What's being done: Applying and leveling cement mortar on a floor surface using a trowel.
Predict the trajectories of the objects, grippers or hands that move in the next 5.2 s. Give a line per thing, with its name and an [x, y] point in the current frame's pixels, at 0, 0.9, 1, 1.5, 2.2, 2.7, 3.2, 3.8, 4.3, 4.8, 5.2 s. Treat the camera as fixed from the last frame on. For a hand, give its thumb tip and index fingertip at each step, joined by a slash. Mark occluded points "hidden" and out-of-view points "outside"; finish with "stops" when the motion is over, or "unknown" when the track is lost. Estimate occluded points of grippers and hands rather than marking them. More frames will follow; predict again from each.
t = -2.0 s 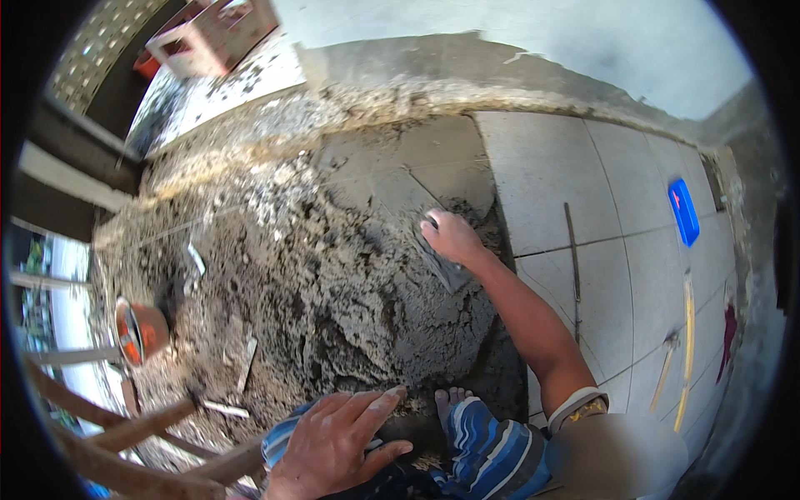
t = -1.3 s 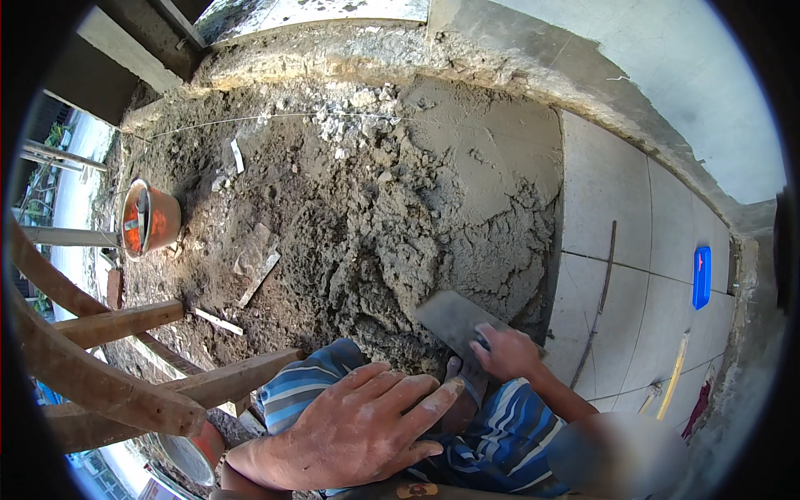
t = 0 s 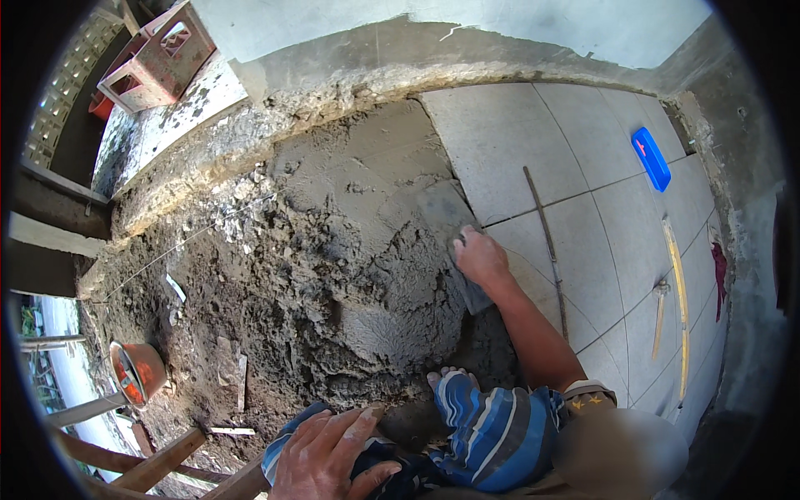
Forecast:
rectangular mortar trowel: [458, 242] [421, 361] [424, 360] [355, 330] [371, 276] [326, 342] [328, 346] [397, 278] [381, 247] [360, 241] [322, 184]
thin white guide string: [208, 229] [208, 229] [208, 229] [208, 229] [208, 229] [208, 229] [208, 229] [208, 229] [208, 229] [222, 207] [218, 203]
left hand: [395, 467]/[376, 412] [390, 466]/[365, 415] [389, 464]/[365, 412] [388, 470]/[371, 412] [389, 489]/[375, 430] outside/[410, 488] outside/[408, 499] outside [273, 281]/[265, 265] [233, 189]/[239, 184] [219, 186]/[230, 182]
right hand: [458, 243]/[467, 238] [431, 365]/[432, 350] [429, 355]/[428, 341] [371, 334]/[363, 322] [388, 286]/[393, 276] [332, 336]/[337, 331] [324, 334]/[341, 345] [413, 295]/[408, 277] [379, 251]/[386, 240] [370, 246]/[370, 234] [336, 190]/[335, 179]

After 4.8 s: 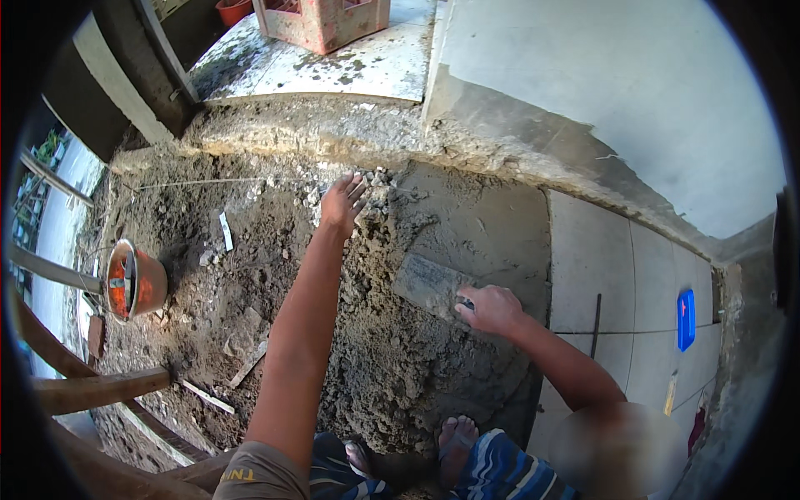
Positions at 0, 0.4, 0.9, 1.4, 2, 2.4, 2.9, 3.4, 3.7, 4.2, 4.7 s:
rectangular mortar trowel: [450, 295] [438, 224] [441, 212] [456, 211] [445, 287] [465, 223] [526, 247] [434, 228] [520, 243] [507, 305] [540, 244]
thin white guide string: [306, 179] [308, 172] [309, 169] [313, 170] [327, 178] [343, 182] [351, 184] [352, 187] [357, 190] [362, 188] [369, 178]
left hand: [346, 176]/[350, 173] [339, 166]/[345, 167] [343, 166]/[355, 170] [343, 163]/[359, 167] [345, 171]/[361, 175] [352, 174]/[371, 177] [361, 176]/[381, 180] [358, 178]/[381, 183] [363, 181]/[383, 185] [373, 178]/[387, 185] [370, 167]/[395, 169]
right hand: [459, 305]/[460, 292] [450, 238]/[451, 226] [448, 214]/[448, 210] [461, 202]/[465, 201] [453, 291]/[450, 282] [473, 237]/[478, 231] [524, 234]/[531, 236] [437, 220]/[443, 221] [520, 229]/[528, 230] [513, 306]/[515, 300] [550, 233]/[549, 241]

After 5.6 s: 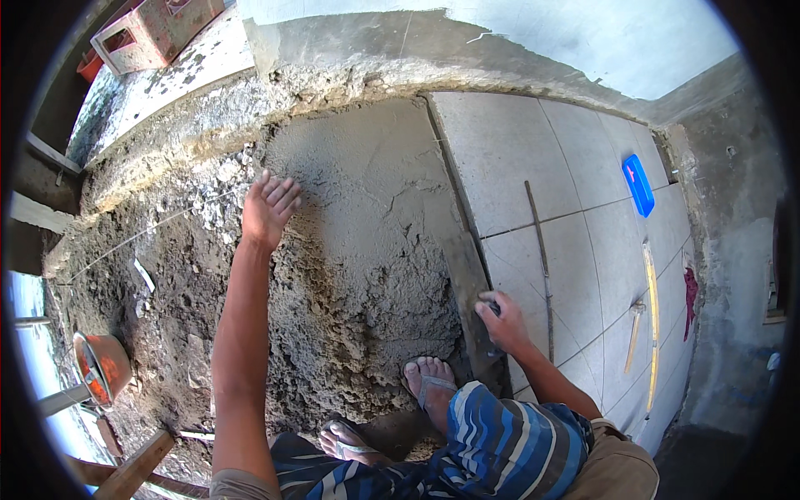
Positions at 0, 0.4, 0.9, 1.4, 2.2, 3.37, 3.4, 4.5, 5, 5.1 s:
rectangular mortar trowel: [475, 310] [440, 247] [362, 266] [451, 226] [441, 218] [406, 176] [414, 175] [438, 320] [373, 339] [375, 343]
left hand: [262, 173]/[277, 179] [200, 230]/[213, 228] [197, 239]/[206, 237] [194, 242]/[204, 239] [204, 252]/[212, 248] [214, 256]/[222, 251] [212, 257]/[220, 252] [206, 250]/[212, 249] [219, 242]/[225, 243] [218, 244]/[224, 245]
right hand: [479, 308]/[483, 298] [441, 242]/[449, 236] [373, 279]/[378, 261] [450, 219]/[459, 215] [441, 216]/[452, 212] [397, 171]/[405, 166] [408, 168]/[416, 163] [454, 333]/[456, 316] [371, 347]/[374, 331] [378, 350]/[378, 332]

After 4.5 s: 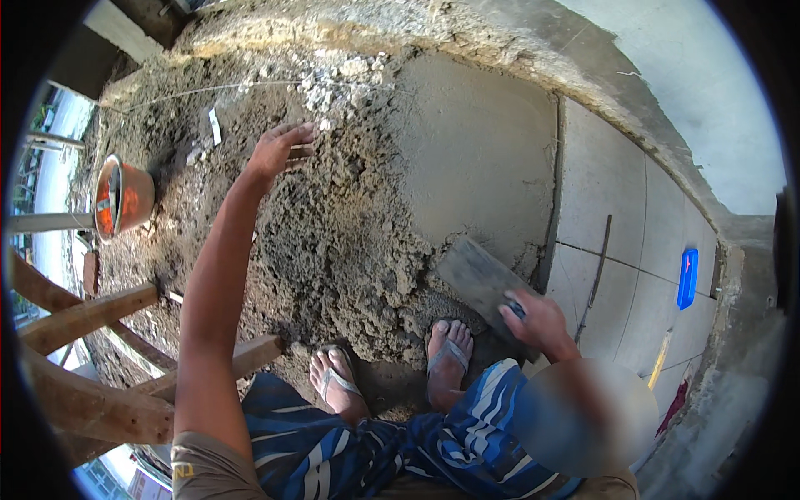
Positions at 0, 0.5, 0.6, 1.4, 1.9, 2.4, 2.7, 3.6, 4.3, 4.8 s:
rectangular mortar trowel: [492, 294] [424, 283] [426, 287] [448, 97] [458, 85] [460, 92] [510, 98] [443, 180] [434, 107] [458, 116]
thin white guide string: [275, 82] [275, 82] [275, 82] [300, 83] [305, 82] [319, 85] [317, 82] [327, 67] [334, 66] [334, 63]
left hand: [308, 122]/[309, 128] [325, 122]/[325, 129] [322, 124]/[322, 130] [341, 90]/[351, 92] [343, 85]/[347, 86] [349, 84]/[356, 87] [351, 83]/[357, 89] [367, 64]/[377, 70] [362, 59]/[379, 70] [359, 62]/[380, 74]
right hand: [502, 312]/[509, 298] [420, 289]/[428, 276] [427, 294]/[432, 278] [456, 78]/[450, 89] [462, 79]/[466, 79] [471, 90]/[470, 88] [516, 100]/[518, 96] [454, 185]/[449, 182] [423, 95]/[417, 96] [450, 102]/[446, 102]

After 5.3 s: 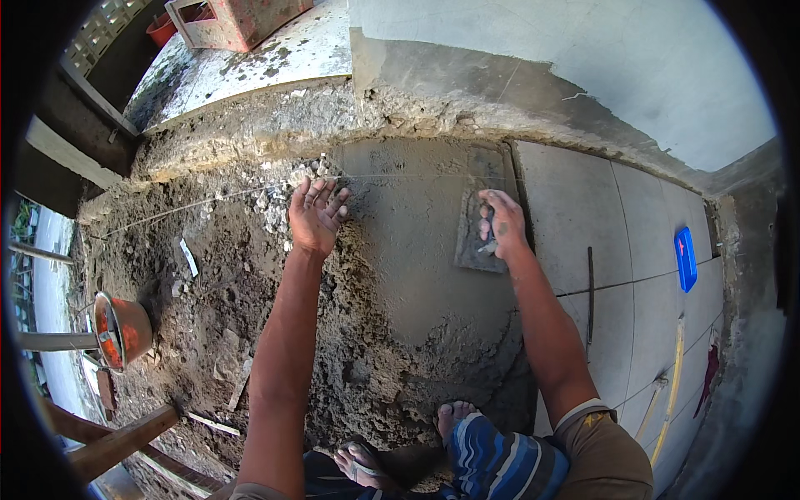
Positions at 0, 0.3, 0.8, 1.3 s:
rectangular mortar trowel: [484, 209] [460, 234] [451, 215] [487, 277]
right hand: [488, 193]/[480, 195] [466, 230]/[457, 235] [448, 202]/[442, 208] [498, 279]/[491, 287]

